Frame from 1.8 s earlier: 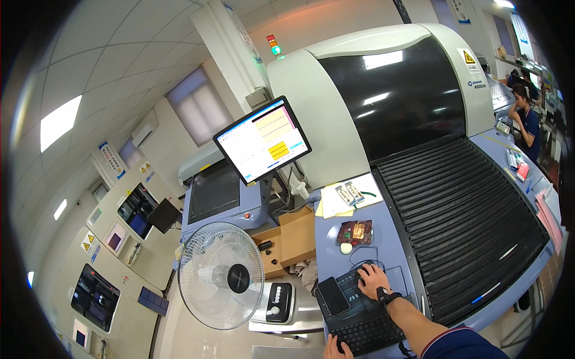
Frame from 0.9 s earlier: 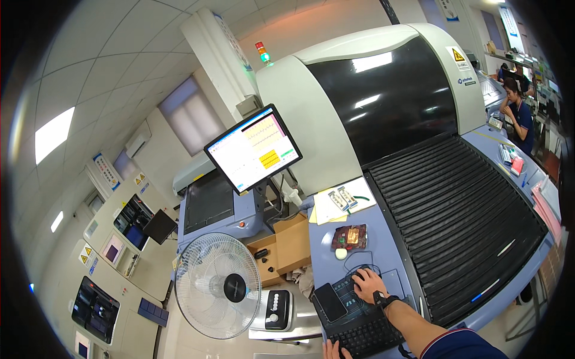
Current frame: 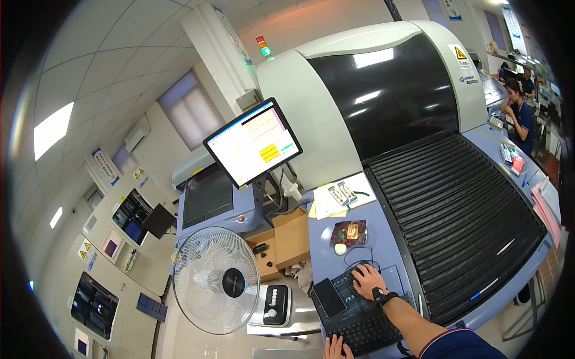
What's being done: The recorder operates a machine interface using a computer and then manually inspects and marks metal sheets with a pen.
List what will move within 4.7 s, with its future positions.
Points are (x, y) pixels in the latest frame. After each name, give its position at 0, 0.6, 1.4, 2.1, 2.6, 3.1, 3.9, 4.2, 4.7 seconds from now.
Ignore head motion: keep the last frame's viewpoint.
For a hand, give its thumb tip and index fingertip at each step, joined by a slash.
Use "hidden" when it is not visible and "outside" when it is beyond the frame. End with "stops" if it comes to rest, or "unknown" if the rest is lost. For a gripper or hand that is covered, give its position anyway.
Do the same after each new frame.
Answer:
left hand: (345, 345)/(341, 338) (347, 347)/(343, 339) (348, 346)/(342, 338) (345, 347)/(339, 338) (344, 343)/(337, 334) (335, 340)/(326, 331) (348, 352)/(315, 350) (348, 354)/(315, 353) (310, 355)/(290, 350)
right hand: (356, 281)/(353, 272) (357, 281)/(355, 272) (358, 283)/(357, 274) (357, 283)/(355, 274) (358, 280)/(360, 267) outside/(470, 355) (470, 302)/(472, 305) (468, 304)/(469, 306) (460, 338)/(462, 338)

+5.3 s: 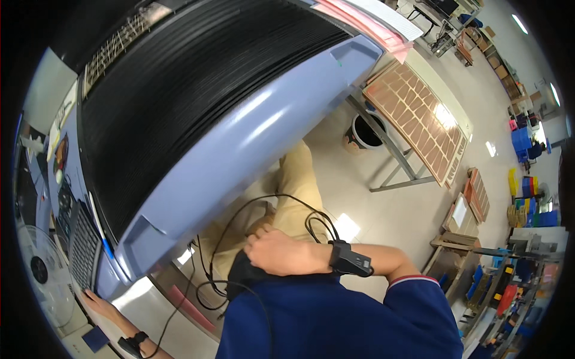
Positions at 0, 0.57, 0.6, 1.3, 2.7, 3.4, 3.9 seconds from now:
left hand: (87, 290)/(81, 291) (122, 307)/(111, 293) (133, 297)/(120, 290) (175, 179)/(163, 194) (212, 238)/(169, 164) (206, 238)/(159, 166) (209, 239)/(157, 174)
right hand: (262, 262)/(257, 250) (127, 319)/(122, 304) (96, 308)/(94, 289) (127, 124)/(147, 124) (90, 219)/(91, 214) (107, 229)/(109, 223) (104, 231)/(107, 226)

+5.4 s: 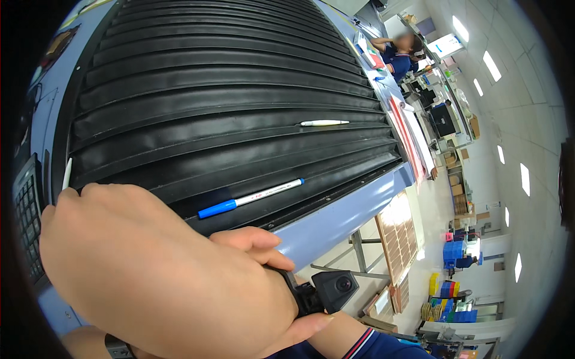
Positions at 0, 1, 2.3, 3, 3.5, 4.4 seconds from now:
white marker pen with blue cap: (67, 175) (84, 237) (313, 87) (287, 95) (274, 96) (314, 59)
patterned copper sheet: hidden hidden outside (204, 17) (205, 13) (251, 8)
left hand: (302, 324)/(261, 239) (170, 188)/(199, 150) (121, 96)/(112, 101) (120, 109)/(86, 75) (100, 63)/(87, 48) (152, 96)/(129, 42)
right hand: (95, 279)/(105, 266) (90, 194)/(81, 192) (290, 53)/(297, 59) (283, 59)/(286, 47) (259, 93)/(262, 67) (267, 45)/(248, 53)

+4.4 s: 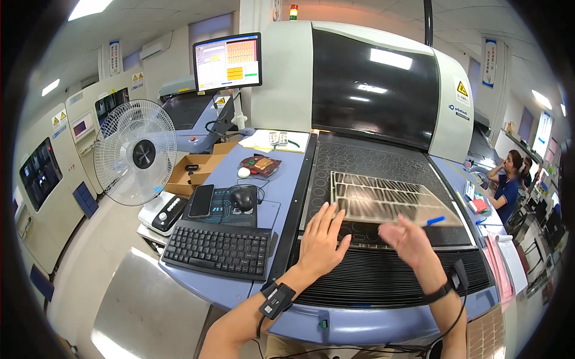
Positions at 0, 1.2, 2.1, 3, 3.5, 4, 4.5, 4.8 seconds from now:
white marker pen with blue cap: (422, 223) (408, 263) (401, 265) (403, 264) (402, 267) (403, 263) (393, 265) (390, 264)
patterned copper sheet: (391, 198) (369, 209) stops
left hand: (347, 236)/(341, 209) (292, 271)/(287, 249) (236, 278)/(228, 258) (236, 284)/(262, 224) (242, 281)/(252, 224) (251, 277)/(244, 256) stops
right hand: (399, 217)/(390, 221) (399, 259)/(406, 245) (395, 260)/(400, 247) (396, 258)/(399, 245) (396, 260)/(400, 247) (397, 259)/(399, 247) (388, 260)/(394, 248) (381, 259)/(386, 242)

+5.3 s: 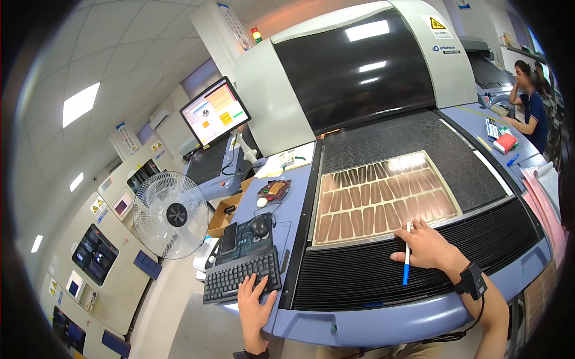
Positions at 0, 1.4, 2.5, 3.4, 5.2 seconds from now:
white marker pen with blue cap: (407, 255) (421, 252) (396, 260) (389, 259) (389, 230)
left hand: (275, 293)/(265, 278) (379, 254)/(376, 251) (354, 265)/(351, 263) (360, 270)/(357, 267) (359, 271)/(356, 268)
right hand: (394, 258)/(402, 234) (405, 247)/(402, 225) (380, 249)/(379, 235) (380, 246)/(380, 241) (376, 252)/(375, 246)

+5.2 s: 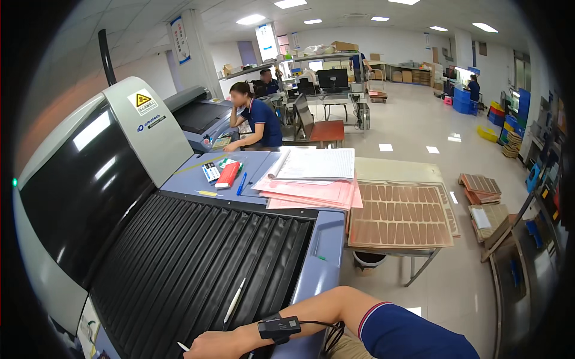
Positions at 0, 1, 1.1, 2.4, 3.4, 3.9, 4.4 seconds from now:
white marker pen with blue cap: (185, 348) outside outside outside outside (206, 358) (199, 340)
right hand: outside outside outside outside outside/(192, 357) outside/(194, 357) (185, 340)/(172, 330)

